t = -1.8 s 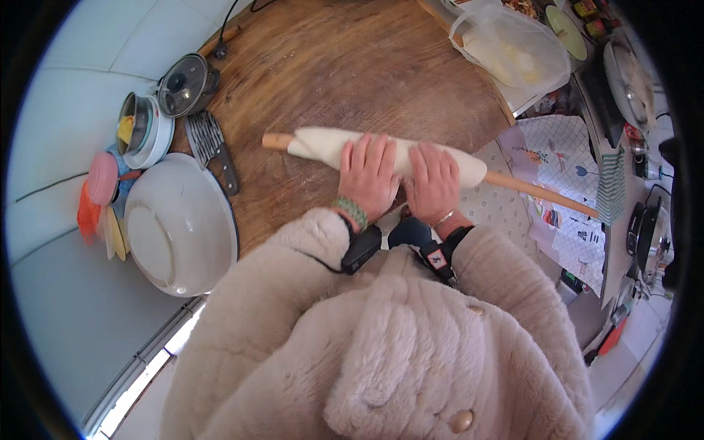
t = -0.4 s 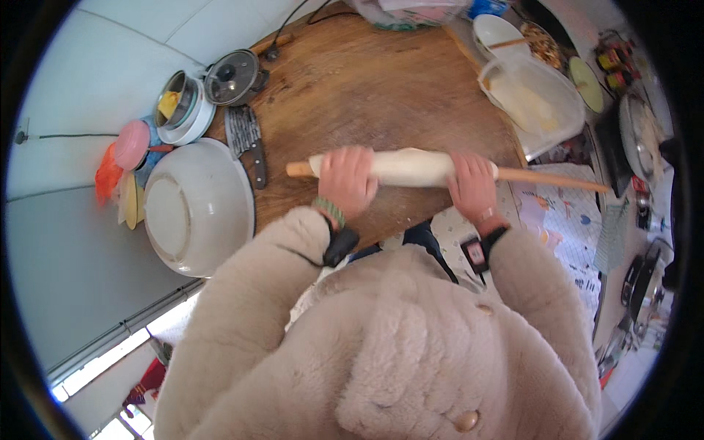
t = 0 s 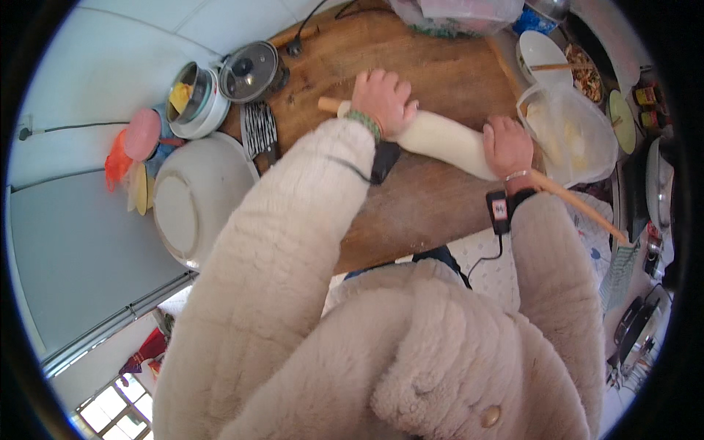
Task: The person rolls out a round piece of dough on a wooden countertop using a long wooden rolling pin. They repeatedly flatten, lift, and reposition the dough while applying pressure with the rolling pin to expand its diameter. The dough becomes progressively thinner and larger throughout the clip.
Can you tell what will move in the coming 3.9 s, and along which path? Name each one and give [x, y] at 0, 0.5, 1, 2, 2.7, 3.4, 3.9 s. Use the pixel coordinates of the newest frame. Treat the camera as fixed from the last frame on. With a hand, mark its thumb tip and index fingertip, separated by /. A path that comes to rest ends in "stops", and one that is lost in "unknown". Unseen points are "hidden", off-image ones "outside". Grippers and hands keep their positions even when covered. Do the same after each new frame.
long wooden rolling pin: [484, 155] [490, 127] [461, 164] [470, 132] [469, 178] [500, 127] [478, 224]
round sheet of dough: [440, 137] [448, 103] [416, 142] [421, 109] [430, 160] [459, 97] [427, 208]
left hand: [412, 118]/[407, 93] [438, 93]/[418, 84] [393, 131]/[378, 111] [381, 87]/[368, 90] [409, 168]/[404, 127] [446, 73]/[430, 68] [418, 190]/[400, 171]
right hand: [479, 136]/[487, 123] [484, 103]/[491, 110] [459, 154]/[472, 137] [474, 131]/[485, 128] [467, 193]/[480, 163] [497, 102]/[500, 110] [468, 204]/[479, 202]

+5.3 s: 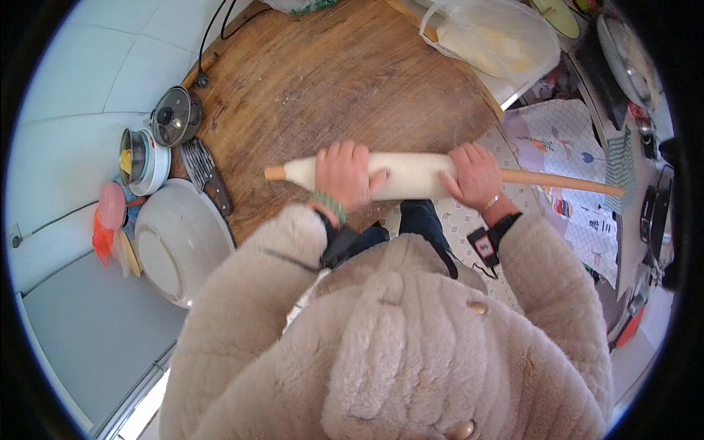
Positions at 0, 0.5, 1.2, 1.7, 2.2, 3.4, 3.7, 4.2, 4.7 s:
long wooden rolling pin: [445, 175] [447, 116] [453, 88] [437, 175] [446, 122] [449, 136] [465, 91] [454, 115] [389, 141]
round sheet of dough: [398, 175] [391, 104] [400, 77] [386, 159] [396, 107] [398, 121] [408, 74] [416, 78] [385, 88]
left hand: [391, 154]/[365, 142] [409, 113]/[404, 88] [412, 69]/[396, 74] [357, 156]/[344, 133] [393, 99]/[386, 74] [345, 116]/[336, 93] [349, 46]/[346, 45] [382, 19]/[375, 16] [424, 125]/[430, 87]
right hand: [435, 158]/[450, 145] [426, 117]/[432, 98] [422, 76]/[432, 72] [436, 181]/[442, 153] [435, 116]/[441, 93] [465, 148]/[469, 124] [470, 85]/[478, 72] [497, 157]/[500, 181] [434, 203]/[441, 186]

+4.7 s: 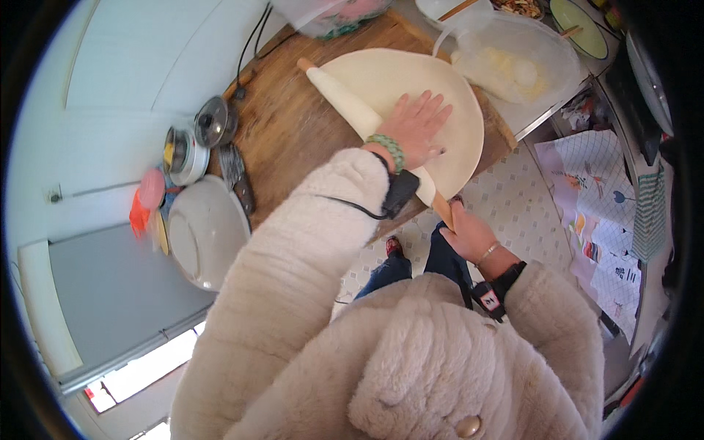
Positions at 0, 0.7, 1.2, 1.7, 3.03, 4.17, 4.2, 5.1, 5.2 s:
long wooden rolling pin: [405, 165] [396, 177] [404, 138] [436, 143] [414, 210] [409, 188] [410, 187] [418, 195] [411, 178]
round sheet of dough: [401, 113] [375, 132] [370, 131] [358, 115] [352, 146] [350, 141] [351, 141] [354, 152] [351, 144]
left hand: [437, 151]/[444, 114] [342, 201]/[345, 200] [324, 182]/[330, 178] [378, 135]/[369, 114] [377, 237]/[369, 199] [370, 184]/[358, 149] [369, 181]/[357, 146] [374, 185]/[351, 151] [369, 175]/[341, 143]
right hand: [442, 231]/[453, 215] [464, 270]/[472, 251] [510, 185]/[511, 170] [458, 154]/[448, 119] [360, 241]/[373, 202] [355, 188]/[364, 153] [356, 185]/[365, 151] [397, 213]/[409, 175] [388, 165]/[399, 127]

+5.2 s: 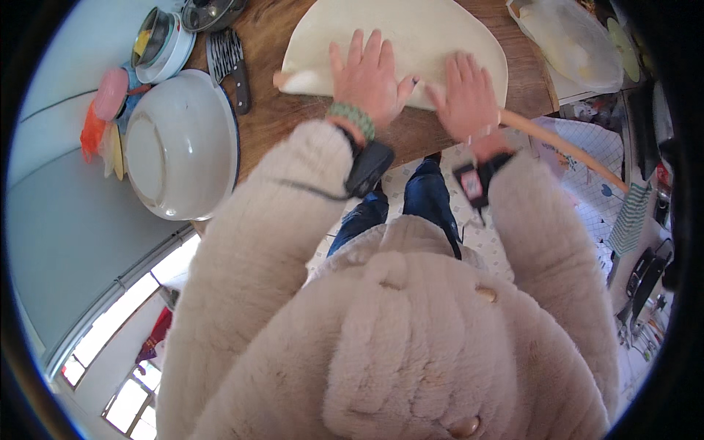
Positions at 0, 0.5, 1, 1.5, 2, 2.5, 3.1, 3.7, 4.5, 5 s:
long wooden rolling pin: [458, 103] [465, 57] [457, 121] [470, 67] [478, 68] [472, 129] [477, 56] [473, 142] [480, 69] [479, 142]
round sheet of dough: [395, 49] [388, 36] [389, 96] [401, 50] [405, 48] [395, 114] [407, 41] [396, 127] [410, 44] [403, 125]
left hand: [409, 88]/[386, 45] [409, 48]/[376, 42] [394, 114]/[376, 86] [413, 58]/[401, 24] [423, 43]/[400, 33] [372, 131]/[368, 89] [397, 53]/[382, 10] [390, 112]/[364, 93] [415, 69]/[403, 28] [414, 111]/[390, 94]
right hand: [431, 84]/[454, 49] [446, 81]/[453, 46] [442, 129]/[453, 91] [433, 63]/[448, 38] [429, 45]/[447, 45] [436, 153]/[436, 114] [445, 70]/[462, 37] [432, 122]/[456, 109] [449, 76]/[466, 41] [440, 123]/[458, 109]

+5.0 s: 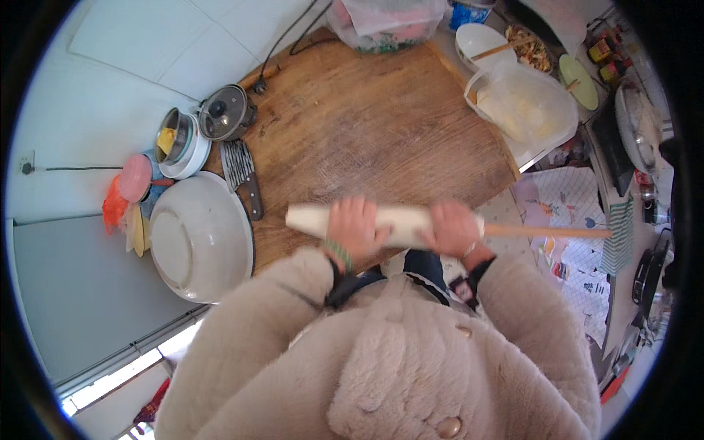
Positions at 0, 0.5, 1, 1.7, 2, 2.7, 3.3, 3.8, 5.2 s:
long wooden rolling pin: [451, 228] [450, 211] [453, 174] [457, 200] [457, 200] [463, 137] [464, 217] [480, 163] [373, 221]
round sheet of dough: [387, 224] [391, 200] [392, 150] [400, 195] [400, 190] [409, 123] [403, 197] [428, 133] [393, 148]
left hand: [394, 212]/[374, 200] [352, 200]/[339, 173] [376, 162]/[362, 132] [378, 191]/[361, 174] [368, 191]/[359, 164] [418, 118]/[408, 112] [361, 214]/[351, 187] [404, 120]/[396, 92] [382, 243]/[383, 220]
right hand: [417, 218]/[432, 202] [447, 221]/[455, 191] [428, 182]/[441, 142] [451, 197]/[460, 186] [467, 189]/[470, 175] [417, 120]/[429, 121] [478, 217]/[489, 201] [494, 154]/[500, 140] [405, 290]/[410, 275]

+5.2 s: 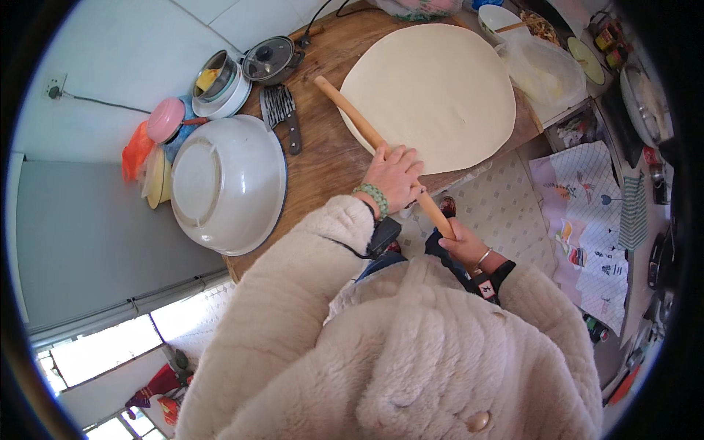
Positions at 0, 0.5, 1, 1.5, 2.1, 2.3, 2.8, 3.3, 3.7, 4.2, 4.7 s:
long wooden rolling pin: [405, 176] [475, 115] [478, 116] [439, 107] [439, 107] [439, 107] [439, 107] [458, 116] [464, 99] [461, 154] [455, 165]
round sheet of dough: [428, 98] [428, 99] [396, 106] [396, 112] [411, 98] [412, 95] [410, 95] [408, 75] [409, 66] [405, 91] [404, 96]
left hand: [418, 187]/[419, 164] [375, 161]/[359, 156] [324, 137]/[328, 139] [334, 148]/[336, 154] [352, 134]/[358, 143] [348, 132]/[364, 140] [362, 138]/[372, 140] [372, 79]/[382, 82] [415, 77]/[401, 55] [410, 180]/[408, 137] [406, 172]/[404, 137]
right hand: [438, 244]/[443, 230] [533, 191]/[534, 172] [500, 116]/[493, 110] [524, 79]/[523, 76] [519, 56]/[510, 57] [486, 31]/[479, 33] [465, 49]/[454, 38] [491, 117]/[475, 105] [470, 88]/[462, 71] [424, 172]/[425, 136] [407, 171]/[410, 137]

